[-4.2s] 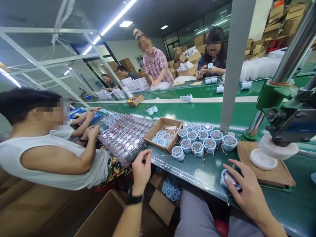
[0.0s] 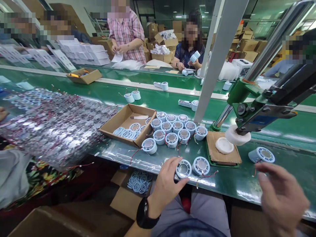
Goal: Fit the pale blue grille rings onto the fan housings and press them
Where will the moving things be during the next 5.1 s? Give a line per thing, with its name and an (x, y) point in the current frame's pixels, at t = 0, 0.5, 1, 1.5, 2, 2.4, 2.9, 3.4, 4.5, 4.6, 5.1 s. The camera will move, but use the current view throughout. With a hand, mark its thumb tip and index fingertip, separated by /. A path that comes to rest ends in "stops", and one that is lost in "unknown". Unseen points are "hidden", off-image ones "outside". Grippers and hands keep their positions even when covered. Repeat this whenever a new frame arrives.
pale blue grille ring: (183, 169) (203, 193) (199, 196) (199, 198) (198, 200) (199, 205) (200, 203) (198, 200) (199, 166) stops
left hand: (187, 174)/(183, 159) (212, 221)/(205, 177) (208, 213)/(198, 181) (212, 221)/(196, 183) (210, 222)/(194, 187) (209, 227)/(195, 193) (213, 224)/(194, 189) (209, 219)/(191, 184) (198, 173)/(196, 157) (199, 172)/(200, 155) (199, 174)/(203, 156)
right hand: (258, 173)/(259, 164) (209, 186)/(207, 164) (210, 202)/(205, 174) (216, 203)/(206, 179) (209, 210)/(201, 187) (213, 204)/(201, 194) (211, 206)/(200, 190) (207, 204)/(199, 188) (201, 173)/(202, 153) (202, 173)/(202, 153) (203, 175)/(208, 151)

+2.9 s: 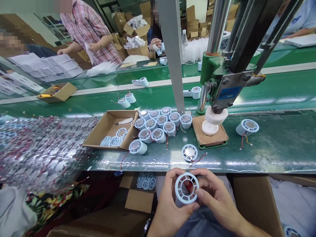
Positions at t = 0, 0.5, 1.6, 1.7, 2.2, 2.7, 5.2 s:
pale blue fan housing with wires: (190, 153) (190, 153) (188, 157) (189, 155) (190, 156) (189, 154) (272, 126)
pale blue grille ring: (187, 188) (186, 186) (189, 154) (190, 152) (190, 153) (189, 152) (274, 124)
left hand: (200, 204)/(183, 176) (197, 200)/(181, 173) (188, 160)/(184, 146) (190, 159)/(189, 143) (190, 161)/(191, 143) (191, 157)/(190, 142) (113, 126)/(116, 127)
right hand: (195, 190)/(188, 176) (192, 188)/(188, 175) (192, 159)/(189, 140) (194, 159)/(189, 141) (195, 161)/(194, 138) (206, 152)/(197, 135) (242, 119)/(240, 113)

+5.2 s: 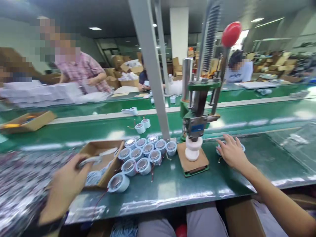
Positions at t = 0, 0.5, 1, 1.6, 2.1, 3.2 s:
pale blue grille ring: (89, 161) (163, 183) (165, 182) (149, 185) (142, 184) (142, 184)
pale blue fan body with handle: hidden hidden hidden (168, 191) (173, 201) (177, 234)
pale blue grille ring: hidden hidden hidden (172, 174) (174, 185) (172, 227)
left hand: (95, 159)/(98, 160) (160, 191)/(166, 177) (164, 187)/(165, 172) (148, 191)/(148, 178) (174, 217)/(163, 185) outside/(166, 203)

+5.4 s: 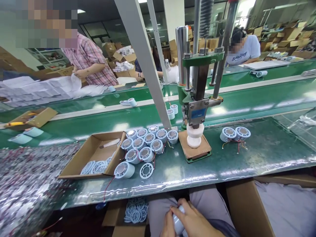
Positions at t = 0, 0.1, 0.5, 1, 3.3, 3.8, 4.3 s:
pale blue fan body with handle: (180, 223) (180, 222) (190, 235) (187, 225) hidden hidden (230, 151)
pale blue grille ring: hidden hidden (167, 232) (132, 213) hidden hidden hidden
right hand: outside/(167, 209) outside/(169, 209) (186, 236)/(172, 210) (185, 229)/(176, 204) unknown

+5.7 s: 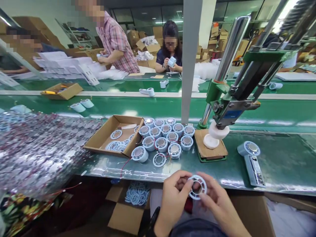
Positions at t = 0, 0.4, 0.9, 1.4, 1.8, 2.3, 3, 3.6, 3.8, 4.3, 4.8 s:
pale blue grille ring: (197, 187) (196, 196) (196, 194) (196, 194) (196, 197) (196, 201) (195, 205) (198, 213) (198, 215) (197, 214) (200, 218)
left hand: (194, 180)/(195, 179) (198, 216)/(190, 181) (195, 210)/(189, 180) (192, 209)/(189, 180) (191, 205)/(187, 182) (191, 203)/(194, 189) (191, 204)/(193, 190) (192, 209)/(198, 195) (195, 211)/(198, 195) (192, 208)/(195, 193) (185, 216)/(204, 203)
right hand: (203, 190)/(199, 175) (200, 202)/(193, 178) (208, 199)/(200, 176) (209, 196)/(200, 179) (209, 208)/(204, 186) (202, 205)/(197, 207) (202, 210)/(197, 213) (206, 202)/(202, 226) (210, 202)/(204, 227) (209, 202)/(201, 218) (205, 210)/(203, 224)

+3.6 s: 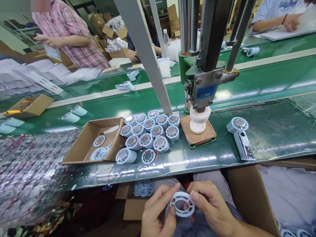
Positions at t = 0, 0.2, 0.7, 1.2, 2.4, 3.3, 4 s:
left hand: (177, 201)/(182, 186) (178, 204)/(182, 186) (176, 201)/(180, 184) (173, 207)/(189, 192) (171, 199)/(144, 174) (181, 198)/(181, 211) (166, 189)/(178, 207)
right hand: (189, 192)/(190, 213) (192, 191)/(192, 214) (192, 192)/(188, 206) (187, 202)/(192, 210) (194, 193)/(184, 181) (184, 201)/(181, 211) (181, 201)/(176, 207)

